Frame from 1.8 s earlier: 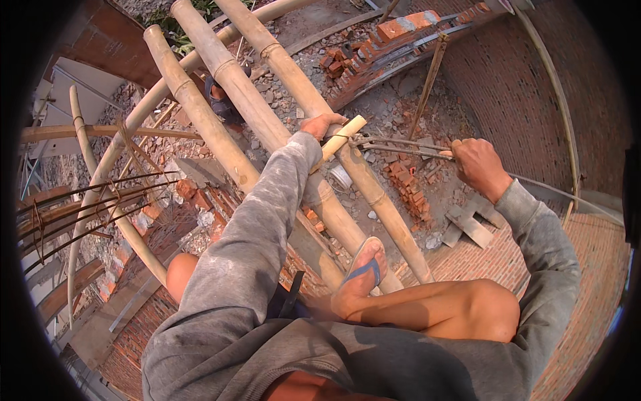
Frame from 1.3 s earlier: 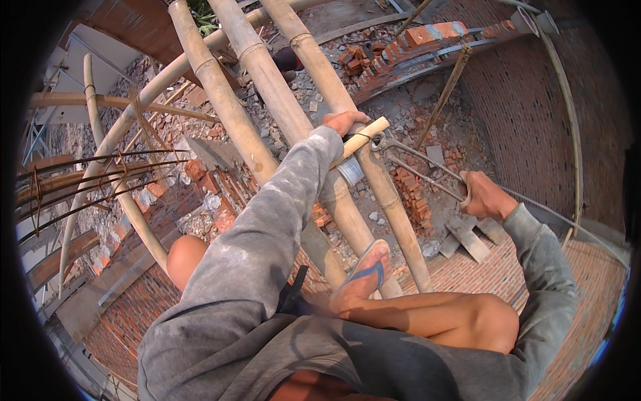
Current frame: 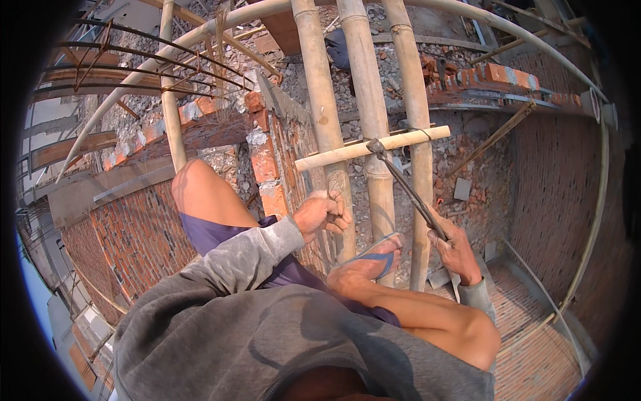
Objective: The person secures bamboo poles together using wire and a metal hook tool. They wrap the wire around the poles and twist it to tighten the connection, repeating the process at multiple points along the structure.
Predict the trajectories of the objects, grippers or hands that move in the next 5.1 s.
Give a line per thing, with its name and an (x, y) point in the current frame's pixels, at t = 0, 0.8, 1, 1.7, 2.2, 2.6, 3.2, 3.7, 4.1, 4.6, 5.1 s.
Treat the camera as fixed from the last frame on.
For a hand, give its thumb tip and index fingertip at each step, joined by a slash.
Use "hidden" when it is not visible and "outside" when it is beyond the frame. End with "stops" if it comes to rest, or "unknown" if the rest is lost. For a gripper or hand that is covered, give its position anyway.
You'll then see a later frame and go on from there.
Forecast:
long-handled metal pincers: (406, 188) (393, 135) stops
thin piece of tie wire: hidden hidden (400, 177) (378, 206) (448, 198) (433, 198) (431, 216) hidden hidden hidden hidden
left hand: (338, 208)/(341, 208) (366, 194)/(358, 177) (394, 182)/(392, 166) (331, 197)/(347, 191) (334, 169)/(333, 172) (336, 157)/(340, 157) (333, 151)/(338, 150) (339, 155)/(343, 153) (340, 156)/(344, 153) (339, 158)/(341, 154) (330, 159)/(336, 157)
right hand: (434, 240)/(426, 208) (403, 190)/(409, 166) (407, 189)/(406, 183) (407, 215)/(408, 214) (464, 205)/(462, 201) (444, 204)/(442, 208) (442, 217)/(443, 224) (374, 186)/(377, 184) (361, 181)/(357, 187) (358, 178)/(354, 180) (363, 184)/(361, 187)

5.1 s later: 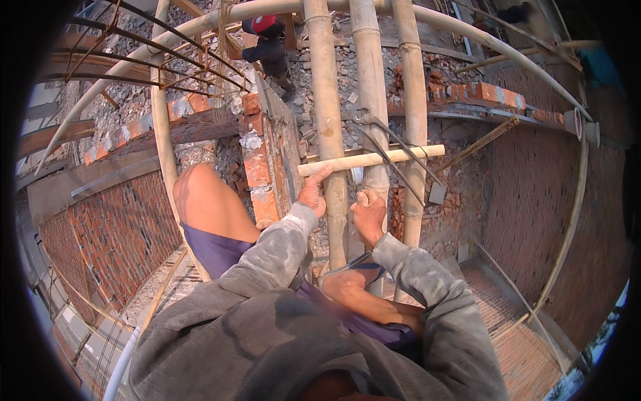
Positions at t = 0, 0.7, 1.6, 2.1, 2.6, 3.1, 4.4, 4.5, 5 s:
long-handled metal pincers: (396, 152) (396, 152) (396, 152) (396, 152) (396, 152) (396, 152) (442, 131) (441, 134) (455, 148)
left hand: (328, 168)/(331, 165) (309, 151)/(317, 145) (320, 141)/(308, 119) (343, 166)/(342, 132) (355, 178)/(353, 139) (308, 169)/(313, 173) (316, 146)/(322, 146) (317, 143)/(322, 142) (319, 141)/(326, 142)
right hand: (357, 193)/(354, 195) (352, 180)/(354, 181) (429, 203)/(431, 197) (475, 201)/(470, 204) (415, 181)/(411, 179) (394, 184)/(412, 159) (467, 147)/(462, 138) (466, 149)/(462, 141) (478, 164)/(472, 152)

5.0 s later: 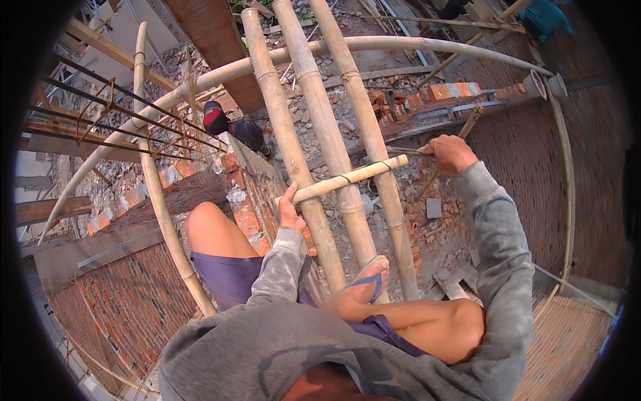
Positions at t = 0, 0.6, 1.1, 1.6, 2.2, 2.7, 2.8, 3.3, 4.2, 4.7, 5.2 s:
long-handled metal pincers: (414, 151) (428, 245) (423, 244) (428, 248) (429, 246) (435, 225) (436, 220) (440, 198) (327, 125) (325, 120) (310, 135)
left hand: (293, 182)/(301, 182) (283, 164)/(288, 166) (287, 161)/(290, 166) (277, 180)/(285, 179) (288, 184)/(295, 189) (291, 187)/(294, 196) (291, 188)/(292, 196) (296, 188)/(292, 197) (295, 181)/(299, 189) stops
right hand: (439, 158)/(431, 150) (408, 260)/(410, 267) (403, 257)/(408, 265) (411, 267)/(415, 275) (430, 278)/(433, 284) (465, 243)/(467, 248) (463, 240)/(464, 245) (452, 225)/(453, 229) (362, 136)/(362, 118) (359, 137)/(357, 109) (336, 146)/(326, 130)

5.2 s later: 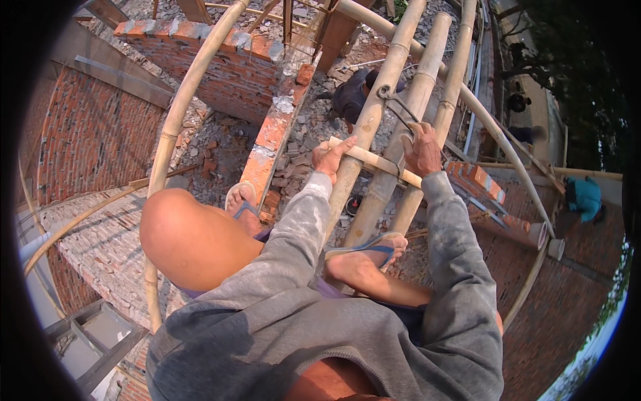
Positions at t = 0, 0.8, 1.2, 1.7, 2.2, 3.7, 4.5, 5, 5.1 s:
long-handled metal pincers: (405, 114) (400, 82) stops
thin piece of tie wire: hidden hidden (344, 94) (365, 96) (358, 108) hidden (289, 71) (383, 113) (383, 113)
left hand: (354, 139)/(347, 142) (275, 98)/(277, 87) (327, 99)/(336, 88) (346, 102)/(357, 102) (351, 106)/(356, 108) (332, 91)/(337, 88) (297, 78)/(302, 73) (363, 114)/(368, 112) (364, 117)/(367, 114)
right hand: (404, 141)/(409, 124) (340, 108)/(336, 106) (346, 101)/(358, 85) (376, 97)/(378, 83) (375, 113)/(368, 103) (395, 119)/(395, 115) (384, 186)/(383, 184) (411, 134)/(410, 127) (411, 135)/(408, 128)

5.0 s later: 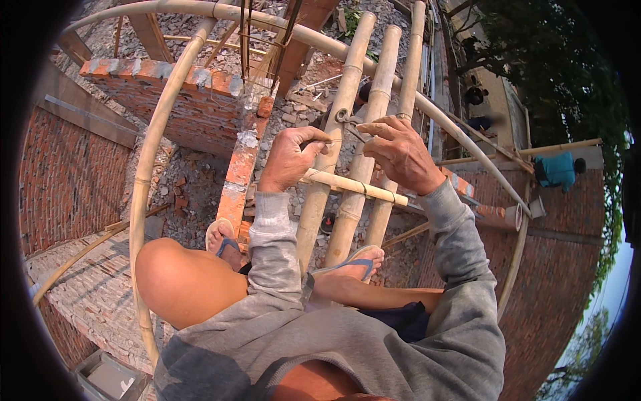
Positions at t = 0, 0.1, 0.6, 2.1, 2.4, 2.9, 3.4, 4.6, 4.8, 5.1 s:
thin piece of tie wire: (343, 139) (343, 140) (351, 147) (342, 142) (343, 138) (343, 136) (348, 145) (356, 161) (352, 154) (356, 159)
left hand: (324, 143)/(328, 140) (325, 145)/(328, 142) (337, 151)/(342, 153) (331, 134)/(332, 137) (330, 133)/(331, 137) (325, 140)/(326, 142) (337, 148)/(343, 150) (349, 168)/(354, 166) (347, 159)/(352, 161) (354, 165)/(360, 164)
right hand: (371, 155)/(369, 149) (372, 156)/(367, 150) (375, 152)/(370, 147) (355, 149)/(350, 135) (352, 149)/(353, 137) (365, 153)/(362, 149) (361, 149)/(356, 144) (360, 163)/(358, 164) (361, 163)/(356, 158) (362, 166)/(361, 158)

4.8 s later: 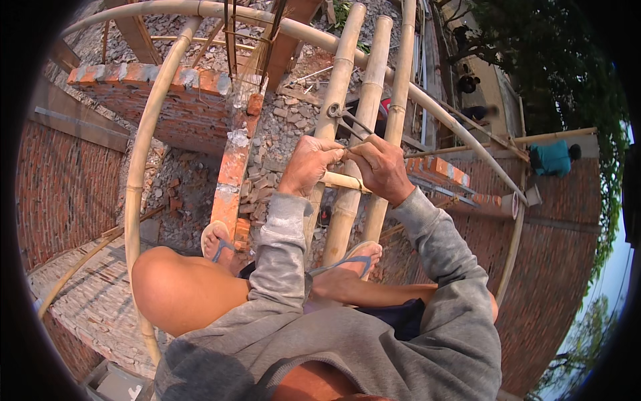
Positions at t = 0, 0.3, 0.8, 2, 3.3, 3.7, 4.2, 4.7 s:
long-handled metal pincers: (356, 126) (356, 126) (356, 126) (363, 132) (336, 194) (337, 189) (368, 203) (364, 158)
thin piece of tie wire: (346, 150) (350, 156) (335, 147) (322, 135) (295, 130) (296, 133) (316, 125) (273, 106)
left hand: (341, 156)/(346, 157) (349, 162)/(354, 161) (327, 131)/(335, 129) (315, 141)/(314, 135) (265, 137)/(276, 141) (274, 138)/(284, 143) (294, 130)/(304, 126) (259, 114)/(253, 116)
right hand: (355, 160)/(350, 155) (357, 163)/(356, 155) (345, 156)/(351, 150) (364, 151)/(373, 118) (363, 190)/(348, 166) (360, 191)/(347, 168) (401, 220)/(372, 219) (375, 175)/(366, 147)

